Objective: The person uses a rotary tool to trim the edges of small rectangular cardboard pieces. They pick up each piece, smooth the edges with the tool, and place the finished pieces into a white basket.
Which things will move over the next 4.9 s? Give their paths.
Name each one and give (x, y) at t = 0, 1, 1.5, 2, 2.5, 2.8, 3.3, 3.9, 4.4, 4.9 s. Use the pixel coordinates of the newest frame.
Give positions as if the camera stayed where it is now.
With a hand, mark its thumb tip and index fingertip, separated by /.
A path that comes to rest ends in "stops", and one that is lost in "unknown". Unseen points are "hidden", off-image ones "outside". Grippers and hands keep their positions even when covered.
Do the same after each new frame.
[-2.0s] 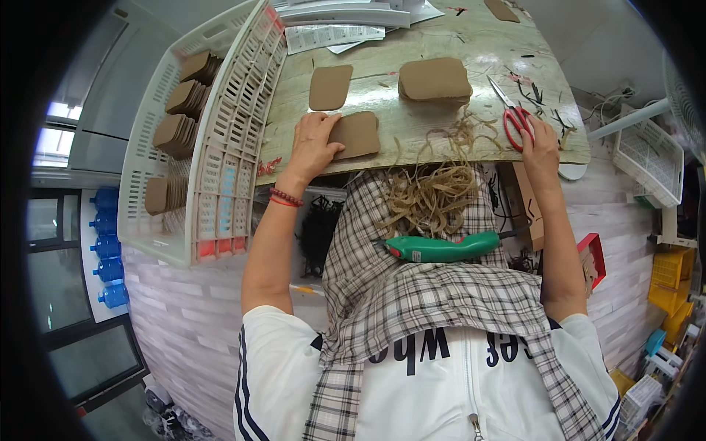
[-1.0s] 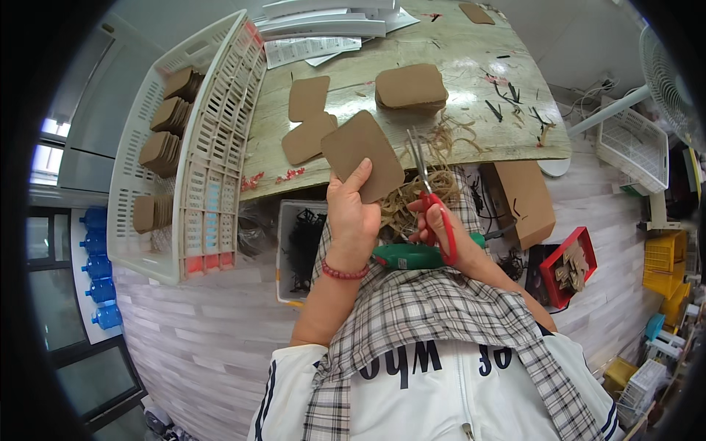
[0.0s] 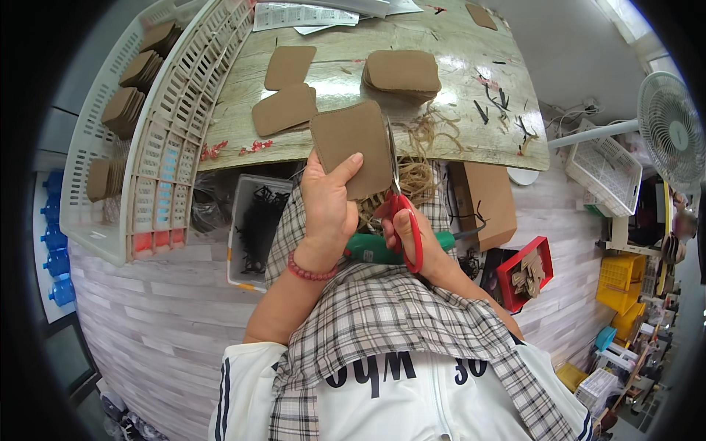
red-handled scissors: (398, 201) (398, 200) (399, 200) (398, 200) (397, 200) (398, 200) (398, 201) (465, 165) (483, 122) (493, 124)
brown cardboard piece: (352, 150) (350, 151) (350, 152) (349, 153) (349, 154) (348, 154) (351, 155) (288, 128) (294, 114) (294, 114)
left hand: (359, 154)/(346, 132) (358, 155)/(346, 133) (358, 155)/(345, 134) (358, 157)/(343, 135) (357, 158)/(344, 137) (357, 158)/(343, 138) (359, 160)/(345, 139) (296, 133)/(290, 111) (284, 97)/(285, 92) (290, 79)/(262, 72)
right hand: (400, 208)/(380, 214) (399, 208)/(382, 220) (399, 206)/(383, 221) (397, 205)/(385, 224) (397, 203)/(385, 225) (396, 205)/(387, 228) (401, 206)/(380, 222) (453, 167)/(459, 171) (492, 141)/(497, 124) (395, 256)/(399, 231)

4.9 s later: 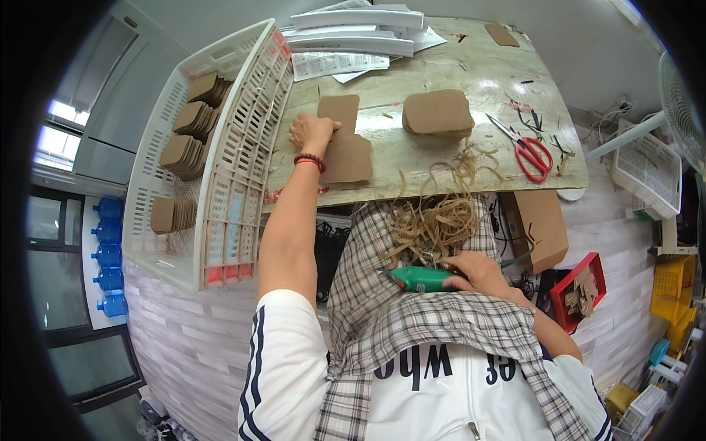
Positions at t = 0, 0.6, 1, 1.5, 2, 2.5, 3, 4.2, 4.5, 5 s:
green electric trimming tool: (439, 281) (454, 248) (474, 232) (480, 233) (486, 232) (492, 220) (509, 223) (500, 249) (496, 253) (491, 255)
brown cardboard piece: (338, 115) (311, 142) (373, 160) (392, 157) (407, 163) (432, 179) (434, 192) (427, 233) (411, 229) (417, 237)
left hand: (336, 126)/(309, 120) (316, 147)/(304, 136) (375, 169)/(360, 154) (391, 163)/(381, 148) (407, 173)/(396, 154) (434, 189)/(426, 167) (431, 203)/(426, 186) (408, 231)/(405, 214) (396, 212)/(389, 201) (404, 218)/(400, 208)
right hand: (445, 286)/(448, 263) (458, 264)/(465, 251) (475, 246)/(475, 240) (483, 247)/(479, 246) (488, 243)/(483, 243) (494, 231)/(490, 234) (512, 234)/(506, 238) (504, 259)/(502, 265) (503, 262)/(499, 267) (497, 268)/(498, 269)

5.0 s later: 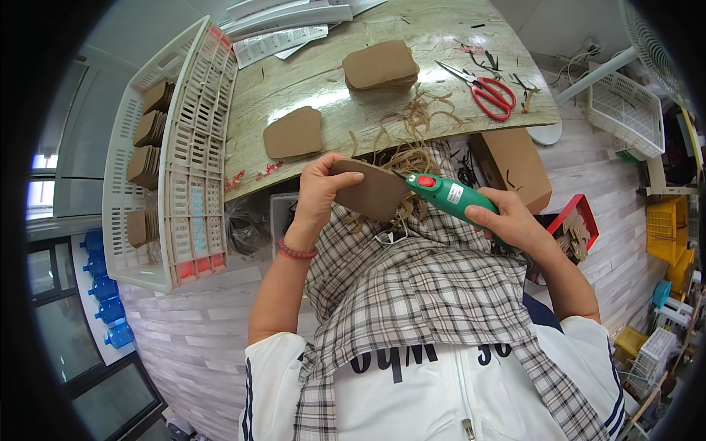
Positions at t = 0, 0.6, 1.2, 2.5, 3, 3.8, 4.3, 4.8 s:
green electric trimming tool: (456, 198) (448, 199) (451, 181) (463, 157) (462, 156) (473, 140) (486, 169) (472, 175)
brown cardboard piece: (370, 190) (385, 207) (321, 150) (294, 131) stops
brown cardboard piece: (379, 64) (379, 64) (379, 64) (351, 71) (364, 85) (408, 115) (397, 133) (405, 164)
left hand: (360, 175)/(354, 166) (383, 194)/(380, 182) (309, 138)/(304, 124) (354, 83)/(340, 69) (370, 95)/(354, 80) (414, 133)/(401, 113) (388, 151)/(387, 121) (395, 178)/(399, 145)
right hand: (467, 212)/(470, 215) (457, 211)/(460, 214) (460, 193)/(458, 200) (468, 172)/(467, 180) (470, 170)/(464, 180) (481, 154)/(473, 167) (497, 184)/(495, 193) (480, 191)/(480, 195)

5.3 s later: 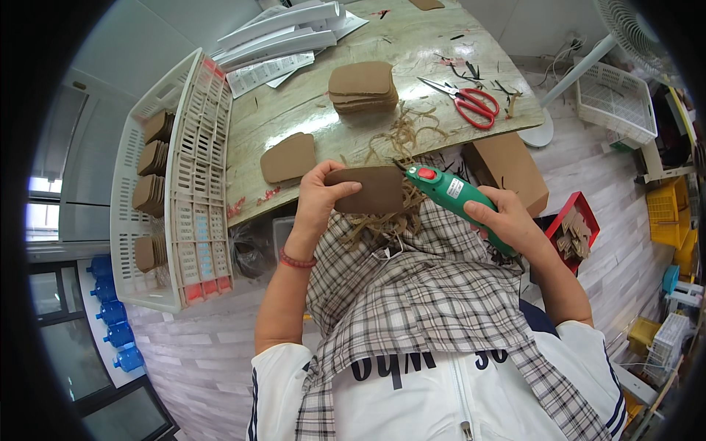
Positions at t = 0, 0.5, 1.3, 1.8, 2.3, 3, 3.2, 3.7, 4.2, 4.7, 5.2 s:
green electric trimming tool: (456, 194) (446, 206) (424, 199) (443, 194) (450, 187) (448, 173) (451, 170) (456, 161) (468, 174) (465, 198) (461, 198)
brown cardboard piece: (366, 190) (363, 199) (381, 224) (297, 159) stops
brown cardboard piece: (361, 78) (361, 78) (361, 78) (361, 78) (342, 65) (351, 114) (361, 118) (388, 134) (386, 153) (384, 174) (395, 196)
left hand: (358, 185)/(350, 175) (355, 187)/(351, 177) (371, 209)/(375, 183) (329, 92)/(327, 64) (332, 87)/(323, 77) (363, 126)/(345, 109) (373, 132)/(356, 111) (399, 152)/(387, 130) (385, 174)/(378, 141) (373, 188)/(378, 156) (380, 203)/(387, 183)
right hand: (465, 206)/(465, 212) (456, 218)/(461, 223) (434, 211)/(437, 216) (450, 207)/(452, 213) (456, 201)/(459, 209) (453, 187)/(454, 197) (456, 184)/(456, 194) (461, 175)/(460, 186) (477, 189)/(477, 199) (474, 215)/(477, 214) (470, 214)/(471, 217)

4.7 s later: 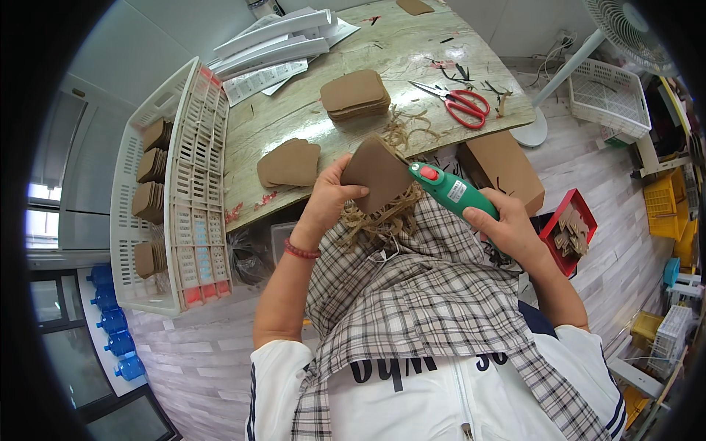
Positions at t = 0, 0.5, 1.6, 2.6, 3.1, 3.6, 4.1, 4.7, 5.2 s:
green electric trimming tool: (457, 196) (453, 196) (444, 205) (436, 189) (442, 186) (439, 186) (440, 176) (432, 166) (436, 160)
brown cardboard piece: (376, 175) (389, 197) (373, 197) (332, 159) (278, 157) (285, 152) stops
brown cardboard piece: (353, 90) (353, 90) (353, 90) (353, 90) (353, 90) (353, 90) (321, 88) (339, 114) (365, 125)
left hand: (367, 190)/(371, 159) (374, 204)/(380, 185) (367, 187)/(363, 176) (317, 167)/(315, 155) (272, 153)/(268, 144) (340, 97)/(330, 74) (321, 100)/(315, 92) (347, 127)/(335, 114) (375, 139)/(363, 123)
right hand: (466, 212)/(470, 212) (462, 211)/(464, 215) (453, 220)/(458, 221) (443, 202)/(450, 211) (449, 199)/(450, 205) (444, 201)/(452, 208) (445, 190)/(451, 199) (437, 178)/(441, 189) (440, 173)/(444, 184)

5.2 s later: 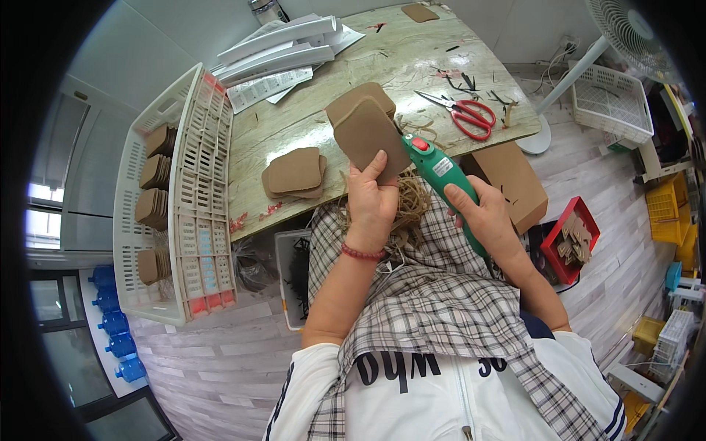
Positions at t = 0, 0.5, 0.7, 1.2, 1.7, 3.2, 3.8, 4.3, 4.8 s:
green electric trimming tool: (442, 174) (452, 167) (463, 181) (458, 204) (453, 206) (429, 212) (452, 206) (447, 209) (443, 211)
brown cardboard piece: (372, 140) (396, 161) (386, 167) (386, 192) (377, 203) (392, 234) (294, 172) stops
left hand: (381, 152)/(369, 136) (403, 176)/(391, 156) (390, 182)/(381, 156) (376, 204)/(380, 174) (362, 204)/(359, 187) (385, 216)/(389, 189) (273, 153)/(254, 138) (342, 117)/(334, 99) (351, 119)/(335, 98)
right hand: (446, 188)/(451, 198) (459, 182)/(458, 194) (470, 195)/(471, 206) (466, 219)/(473, 224) (462, 218)/(463, 224) (438, 225)/(444, 229) (459, 219)/(463, 223) (454, 221)/(461, 226) (450, 226)/(458, 229)

